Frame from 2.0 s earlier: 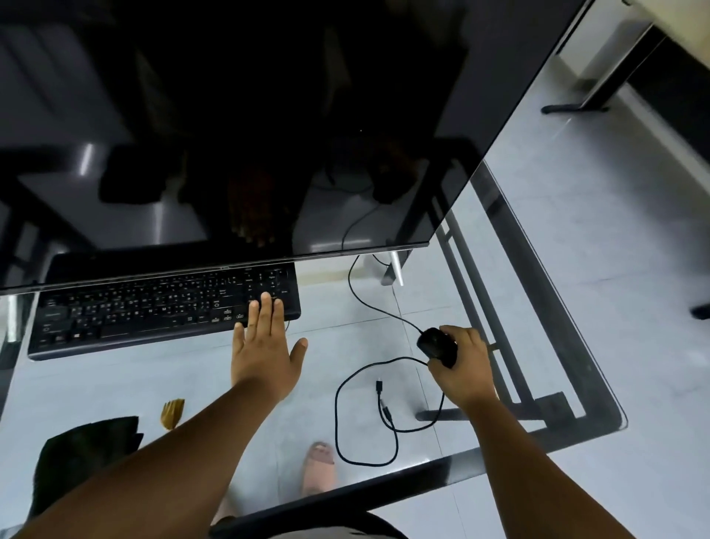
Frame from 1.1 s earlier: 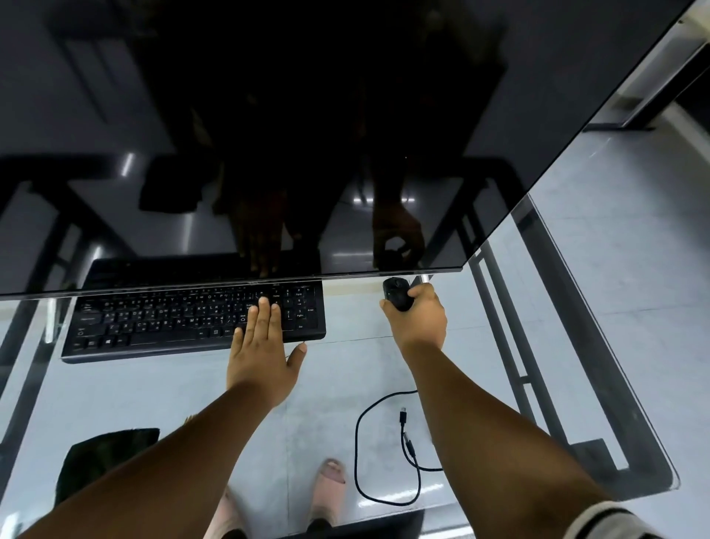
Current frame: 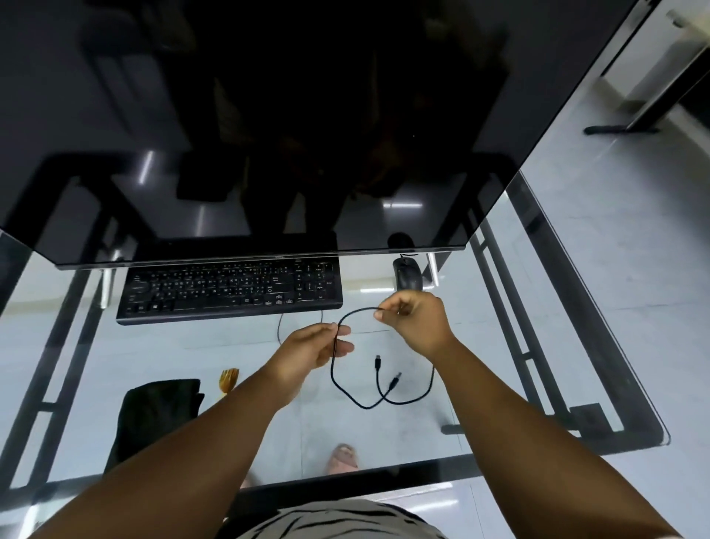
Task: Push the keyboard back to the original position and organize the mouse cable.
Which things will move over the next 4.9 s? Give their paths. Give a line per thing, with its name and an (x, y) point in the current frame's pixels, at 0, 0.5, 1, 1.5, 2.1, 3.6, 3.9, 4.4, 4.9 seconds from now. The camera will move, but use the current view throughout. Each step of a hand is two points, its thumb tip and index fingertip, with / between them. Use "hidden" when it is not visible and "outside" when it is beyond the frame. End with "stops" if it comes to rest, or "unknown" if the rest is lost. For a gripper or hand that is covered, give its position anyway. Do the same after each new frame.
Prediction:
black USB cable: (379, 361) (365, 309) (375, 347) (366, 312) (315, 325) (306, 301) (314, 289) (312, 283) (309, 294)
left hand: (334, 328)/(349, 334) (279, 312)/(287, 333) (221, 269)/(238, 258) (271, 303)/(282, 292) (220, 265)/(225, 257) (282, 277)/(292, 290) (285, 271)/(294, 282) (286, 267)/(300, 279) (288, 275)/(304, 287)
right hand: (376, 316)/(381, 313) (394, 286)/(400, 285) (350, 323)/(354, 327) (346, 280)/(341, 292) (338, 339)/(333, 354) (342, 318)/(337, 319) (346, 282)/(338, 285) (336, 272)/(325, 274) (330, 285)/(318, 290)

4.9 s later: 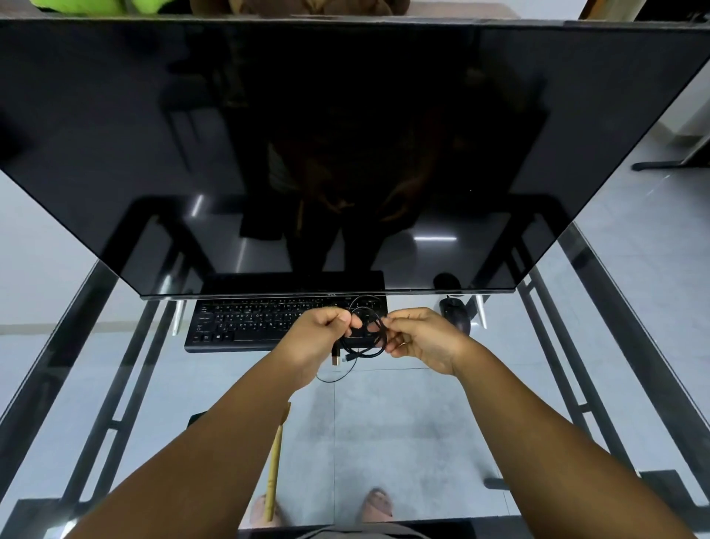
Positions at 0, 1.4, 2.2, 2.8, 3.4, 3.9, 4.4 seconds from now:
black USB cable: (363, 333) (412, 336) (415, 320) (415, 320) (415, 320) (415, 320) hidden
dark green folded cloth: (196, 420) (196, 420) (196, 420) (196, 420) (161, 477) (95, 435) outside
small wooden-handled brush: (275, 460) (275, 460) (275, 460) (275, 460) (251, 461) (226, 383) outside
left hand: (346, 315)/(360, 327) (392, 336)/(397, 326) (361, 335)/(354, 308) (262, 375)/(248, 349) (222, 453)/(197, 446) (194, 383)/(189, 363) outside
right hand: (384, 326)/(373, 330) (432, 343)/(434, 339) (432, 326)/(434, 323) (354, 367)/(356, 380) (261, 449)/(280, 459) (245, 369)/(264, 374) (38, 125)/(81, 141)

